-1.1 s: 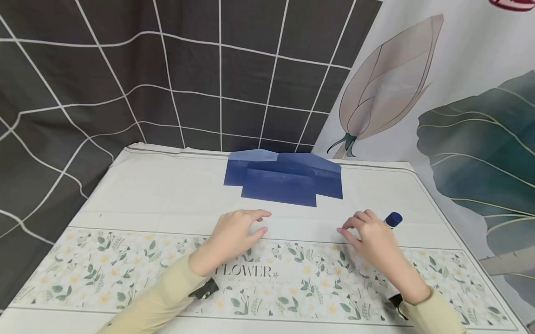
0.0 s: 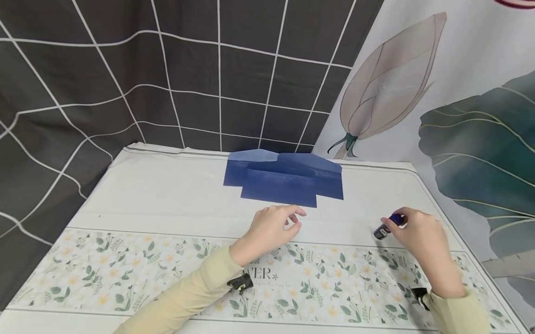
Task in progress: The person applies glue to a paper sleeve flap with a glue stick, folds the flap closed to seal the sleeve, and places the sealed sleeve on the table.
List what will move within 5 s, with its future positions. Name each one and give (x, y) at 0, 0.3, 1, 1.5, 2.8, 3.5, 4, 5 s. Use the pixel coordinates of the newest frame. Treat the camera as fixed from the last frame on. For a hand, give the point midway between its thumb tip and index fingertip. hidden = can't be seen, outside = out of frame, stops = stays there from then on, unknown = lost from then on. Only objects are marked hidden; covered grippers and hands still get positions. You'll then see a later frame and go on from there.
blue and white glue stick: (385, 229) (366, 222) (299, 232) (291, 235) (295, 241) (297, 241) (294, 244) (299, 248)
dark blue glue stick cap: (398, 219) (379, 214) (318, 225) (313, 228) (320, 238) (322, 238) (319, 243) (321, 250)
left hand: (307, 219) (310, 221) (312, 231) (306, 235) (308, 243) (311, 245) (306, 248) (305, 249)
right hand: (394, 219) (376, 215) (316, 226) (311, 229) (320, 240) (321, 240) (316, 247) (314, 256)

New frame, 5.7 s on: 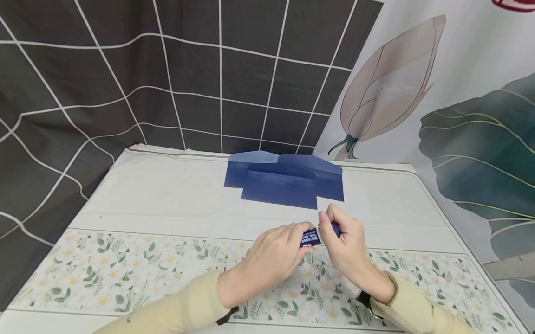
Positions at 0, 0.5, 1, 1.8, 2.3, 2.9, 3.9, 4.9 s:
blue and white glue stick: (308, 238) (309, 245) (307, 261) (293, 258) (296, 264) (291, 262) (285, 247) (287, 245)
dark blue glue stick cap: (334, 229) (336, 241) (334, 261) (319, 264) (324, 272) (321, 269) (320, 247) (325, 244)
left hand: (315, 238) (319, 249) (308, 265) (302, 261) (303, 267) (298, 265) (296, 253) (295, 247)
right hand: (328, 224) (333, 232) (330, 254) (313, 269) (320, 277) (316, 275) (319, 254) (327, 249)

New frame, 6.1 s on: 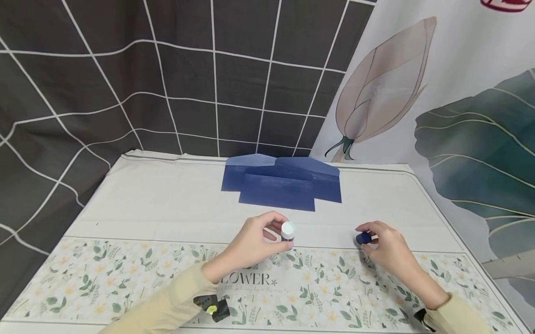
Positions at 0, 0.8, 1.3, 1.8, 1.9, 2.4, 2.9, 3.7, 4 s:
blue and white glue stick: (288, 234) (301, 237) (300, 217) (297, 215) (297, 215) (297, 219) (297, 217) (300, 219) (301, 224)
left hand: (295, 237) (303, 233) (299, 213) (297, 212) (297, 213) (296, 218) (295, 216) (299, 217) (301, 223)
right hand: (365, 240) (338, 226) (317, 231) (316, 228) (315, 228) (313, 224) (316, 228) (321, 233) (323, 234)

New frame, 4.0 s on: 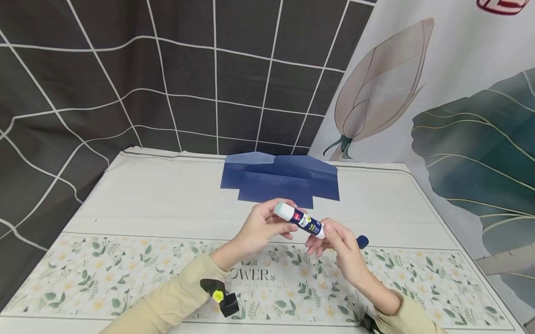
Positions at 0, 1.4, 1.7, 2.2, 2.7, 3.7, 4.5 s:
blue and white glue stick: (301, 220) (315, 216) (316, 222) (314, 236) (316, 235) (319, 235) (317, 239)
blue paper envelope: (276, 189) (276, 189) (276, 189) (276, 189) (276, 188) (272, 195) (275, 248)
left hand: (301, 219) (273, 177) (263, 163) (251, 162) (252, 166) (240, 173) (241, 217)
right hand: (322, 230) (333, 219) (333, 225) (331, 233) stops

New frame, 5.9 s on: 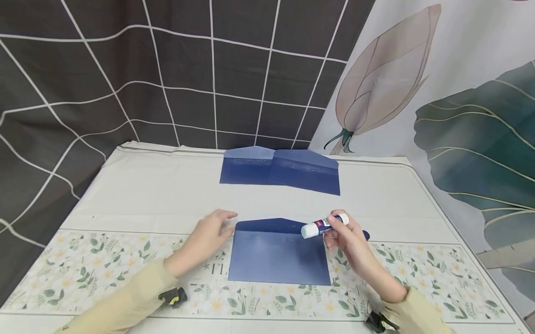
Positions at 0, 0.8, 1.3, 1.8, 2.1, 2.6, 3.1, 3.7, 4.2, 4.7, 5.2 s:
blue and white glue stick: (324, 225) (264, 222) (241, 227) (239, 228) (240, 228) (253, 229) (270, 229) (291, 232) (307, 234) (324, 235) (333, 233)
left hand: (239, 223) (264, 283) (262, 284) (263, 287) (262, 289) unknown
right hand: (332, 219) (262, 220) (239, 228) (238, 229) (239, 230) (250, 230) (268, 230) (290, 233) (307, 234) (324, 235) (335, 231)

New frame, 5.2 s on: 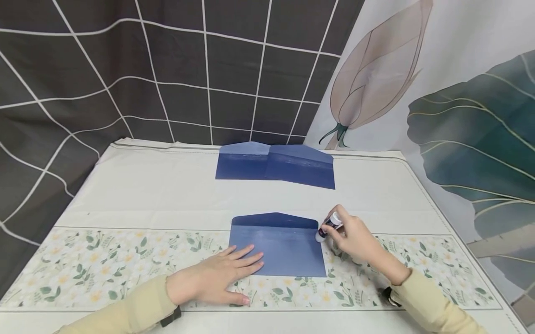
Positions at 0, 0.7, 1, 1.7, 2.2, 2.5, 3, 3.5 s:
blue and white glue stick: (329, 226) (278, 214) (249, 215) (239, 219) (243, 218) (250, 219) (264, 219) (278, 220)
right hand: (330, 225) (277, 212) (247, 215) (236, 219) (242, 219) (248, 218) (262, 219) (276, 219)

